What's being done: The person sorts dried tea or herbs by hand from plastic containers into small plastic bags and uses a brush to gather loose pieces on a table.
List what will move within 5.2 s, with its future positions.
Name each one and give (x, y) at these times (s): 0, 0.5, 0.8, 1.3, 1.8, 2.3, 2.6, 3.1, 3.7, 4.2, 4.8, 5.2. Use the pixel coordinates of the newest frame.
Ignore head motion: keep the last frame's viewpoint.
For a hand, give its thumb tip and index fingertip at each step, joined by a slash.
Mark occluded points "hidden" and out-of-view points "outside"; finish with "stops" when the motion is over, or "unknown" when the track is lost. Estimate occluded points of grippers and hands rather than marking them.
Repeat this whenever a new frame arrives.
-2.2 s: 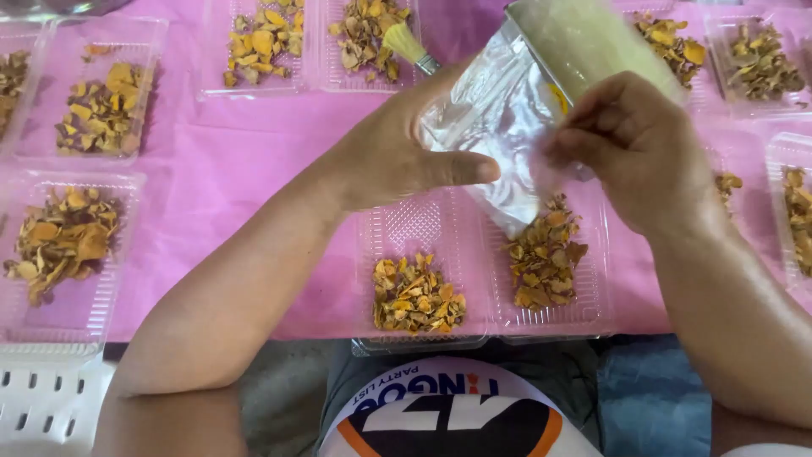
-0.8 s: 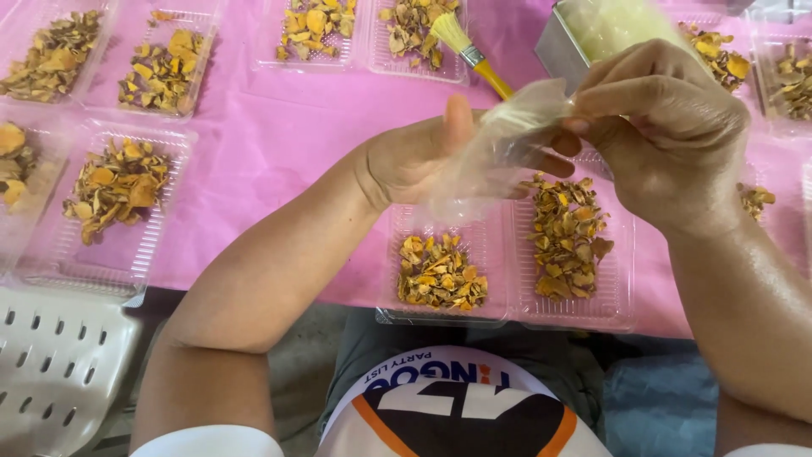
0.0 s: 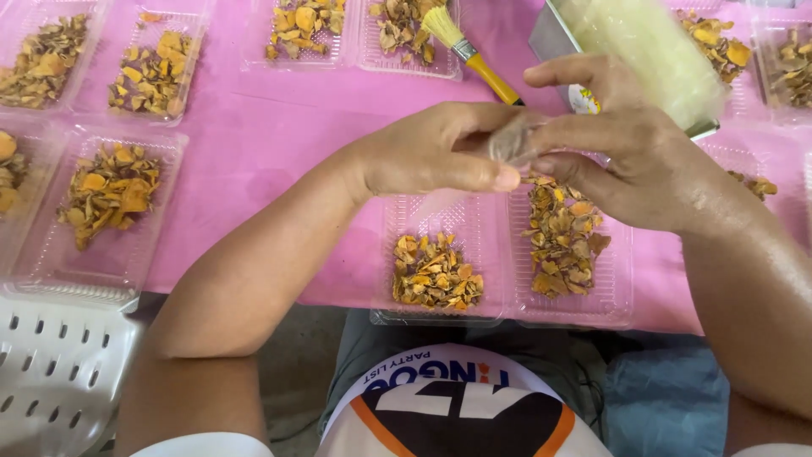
small clear zip bag: (505, 146) (488, 150) (411, 166) (379, 194) (409, 194) (419, 190) (433, 192) (389, 178) (369, 171) (410, 189) (420, 177) (396, 171)
dried orange herb slices: (435, 272) (435, 272) (435, 272) (414, 267) (437, 191) (443, 193) (432, 199) (377, 194) (408, 265) (448, 177) (417, 183) (392, 182)
left hand: (518, 181)/(548, 154) (504, 193)/(513, 105) (424, 215)/(428, 93) (385, 248)/(388, 145) (416, 238)/(425, 120) (437, 230)/(434, 110) (454, 239)/(450, 120) (429, 200)/(354, 77) (406, 212)/(338, 88) (434, 227)/(407, 103) (450, 216)/(420, 98) (427, 199)/(327, 71)
right hand: (540, 163)/(520, 153) (533, 174)/(508, 164) (536, 194)/(522, 176) (433, 265)/(425, 269) (443, 192)/(436, 167) (461, 200)/(440, 173) (455, 193)/(464, 181) (488, 134)/(462, 134) (454, 276)/(425, 268) (452, 185)/(439, 158) (452, 175)/(446, 149) (490, 161)/(443, 168)

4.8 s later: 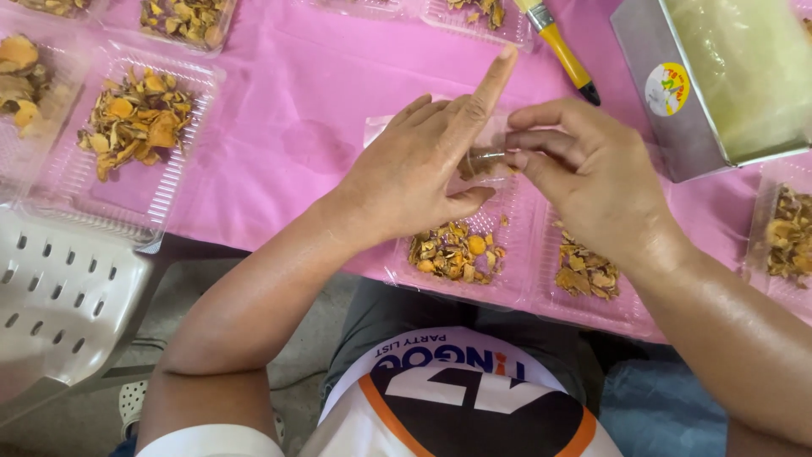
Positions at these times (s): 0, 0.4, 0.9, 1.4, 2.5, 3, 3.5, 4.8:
small clear zip bag: (480, 155) (461, 144) (383, 131) (414, 128) (465, 161) (483, 162) (485, 156) (474, 134)
dried orange herb slices: (482, 161) (463, 157) (387, 144) (449, 253) (498, 162) (509, 155) (496, 159) (458, 148)
left hand: (498, 201)/(505, 64) (484, 180)/(412, 16) (331, 122)/(340, 3) (434, 179)/(413, 34) (470, 207)/(502, 80) (480, 198)/(518, 86) (493, 205)/(513, 79) (479, 181)/outside
right hand: (514, 157)/(514, 128) (570, 148)/(516, 149) (556, 161)/(527, 100) (481, 250)/(437, 245) (506, 163)/(490, 138) (499, 176)/(510, 147) (513, 156)/(536, 141) (523, 147)/(500, 171)

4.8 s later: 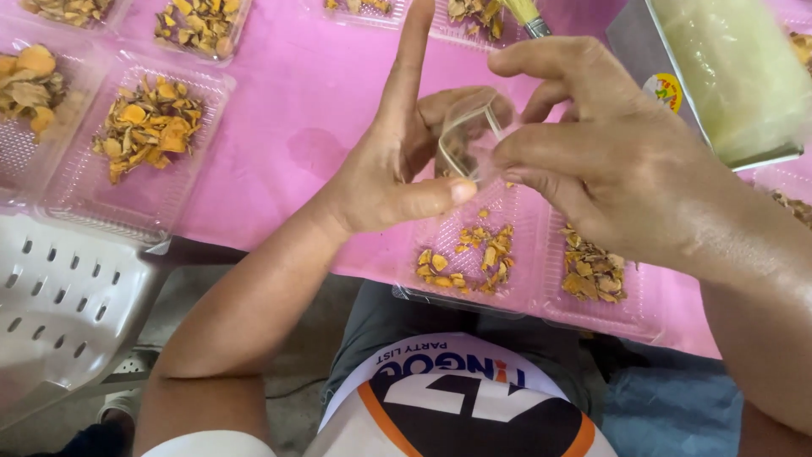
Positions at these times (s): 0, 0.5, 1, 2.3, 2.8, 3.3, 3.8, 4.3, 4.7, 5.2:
small clear zip bag: (472, 140) (387, 126) (396, 139) (402, 159) (446, 161) (468, 169) (427, 157) (304, 139) (375, 140) (401, 156)
dried orange herb slices: (457, 152) (368, 149) hidden (377, 182) (495, 151) (493, 154) (427, 167) (312, 150) (372, 151) (391, 165)
clear plastic clamshell container: (530, 235) (530, 235) (530, 235) (530, 235) (530, 235) (530, 235) (530, 235) (517, 189) (504, 178) (496, 173)
left hand: (477, 185)/(416, 8) (410, 170)/(370, 25) (404, 170)/(399, 53) (439, 207)/(387, 64) (472, 213)/(437, 69) (487, 209)/(492, 85) (459, 197)/(373, 49) (255, 181)/(184, 20) (415, 173)/(258, 75) (442, 175)/(314, 127)
right hand: (519, 152)/(497, 175) (550, 198)/(544, 216) (508, 205)/(488, 205) (480, 276)/(452, 272) (509, 166)/(506, 146) (486, 167)/(502, 156) (496, 141)/(466, 150) (520, 295)/(472, 243) (500, 248)/(470, 210) (491, 237)/(472, 212)

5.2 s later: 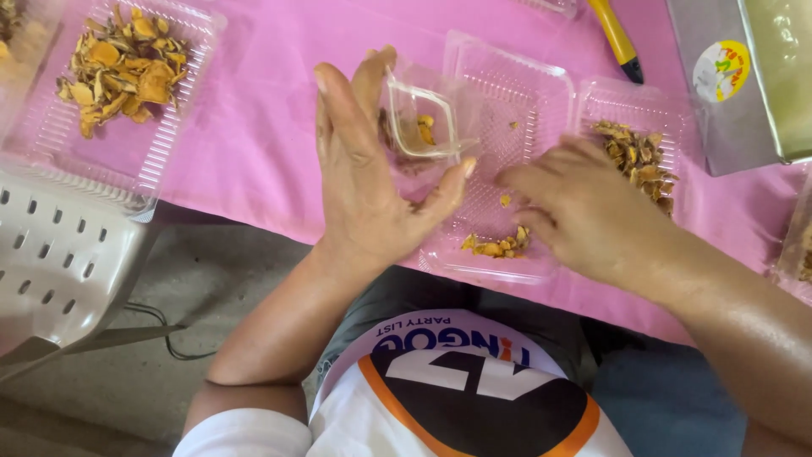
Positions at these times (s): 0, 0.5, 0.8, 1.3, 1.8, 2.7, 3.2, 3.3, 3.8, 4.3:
small clear zip bag: (425, 124) (438, 141) (449, 128) (455, 125) (461, 123) (468, 140) (474, 141) (475, 140) (480, 142) (486, 145)
dried orange herb slices: (412, 135) (423, 151) (430, 141) (437, 143) (442, 149) (441, 153) (450, 156) (448, 156) (453, 157) (459, 162)
clear plastic clamshell container: (539, 152) (539, 171) (561, 170) stops
left hand: (466, 148)/(324, 83) (476, 174)/(360, 98) (484, 159)/(374, 81) (488, 157)/(384, 77) (491, 152)/(401, 78) (498, 174)/(396, 102) (503, 172)/(407, 100) (504, 172)/(409, 101) (503, 177)/(416, 99) (510, 187)/(434, 102)
right hand: (510, 219)/(491, 190) (561, 146)/(529, 138) (548, 206)/(506, 194) (555, 223)/(522, 215) (555, 202)/(525, 201) (526, 257)/(463, 229) (545, 252)/(507, 225) (543, 245)/(502, 231) (528, 255)/(504, 238) (564, 247)/(511, 230)

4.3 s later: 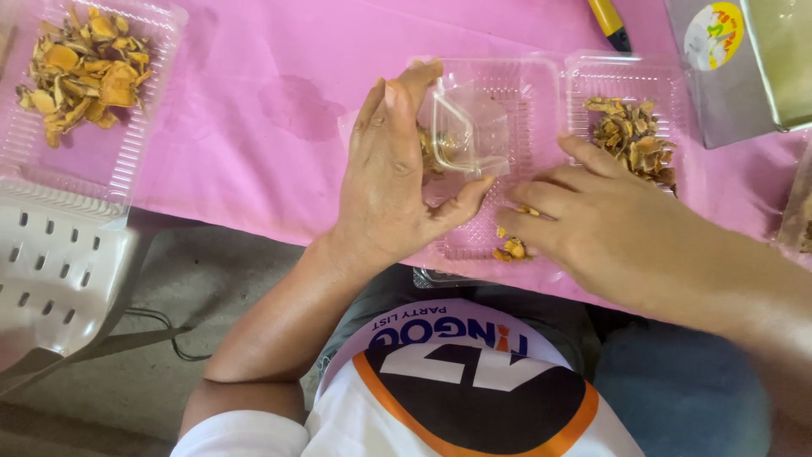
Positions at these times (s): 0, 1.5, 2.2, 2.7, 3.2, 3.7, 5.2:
small clear zip bag: (462, 133) (456, 143) (455, 163) (461, 157) (462, 153) (425, 146) (430, 211)
dried orange herb slices: (435, 152) (441, 160) (439, 175) (443, 169) (443, 168) (408, 159) (424, 210)
clear plastic clamshell container: (546, 159) (546, 159) (546, 159) (552, 145) (547, 140) (527, 129) (536, 131)
left hand: (494, 175)/(399, 91) (499, 188)/(367, 64) (494, 203)/(353, 126) (498, 188)/(383, 128) (493, 187)/(386, 124) (462, 168)/(325, 110) (480, 261)/(252, 188)
right hand: (555, 234)/(499, 219) (530, 132)/(483, 132) (536, 258)/(487, 244) (543, 260)/(530, 256) (536, 234)/(503, 236) (516, 225)/(472, 233) (571, 213)/(549, 224)

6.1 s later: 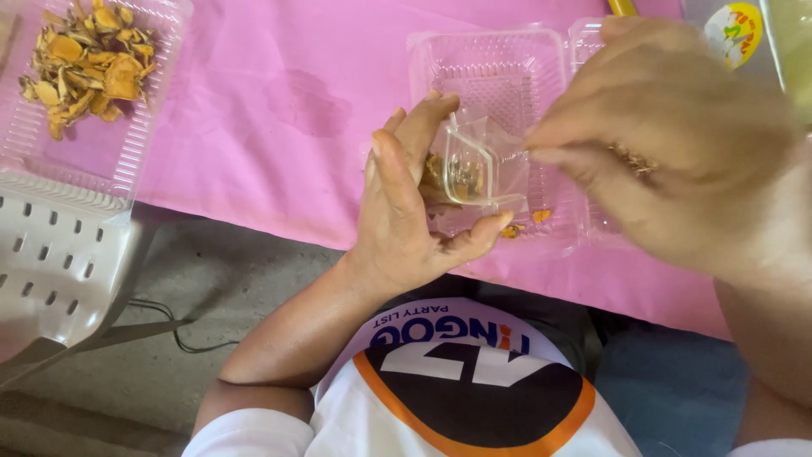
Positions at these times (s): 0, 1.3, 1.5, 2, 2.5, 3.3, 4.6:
small clear zip bag: (472, 168) (475, 168) (473, 164) (463, 170) (455, 174) (444, 185) (438, 166)
left hand: (511, 206)/(379, 139) (508, 205)/(381, 137) (509, 205)/(382, 138) (508, 209)/(371, 140) (491, 214)/(332, 122) (482, 239)/(287, 138) (475, 217)/(303, 91)
right hand: (542, 144)/(533, 140) (532, 224)/(476, 246) (505, 234)/(478, 234) (542, 154)/(523, 147) (566, 132)/(527, 129) (510, 226)/(450, 221) (534, 140)/(535, 106)

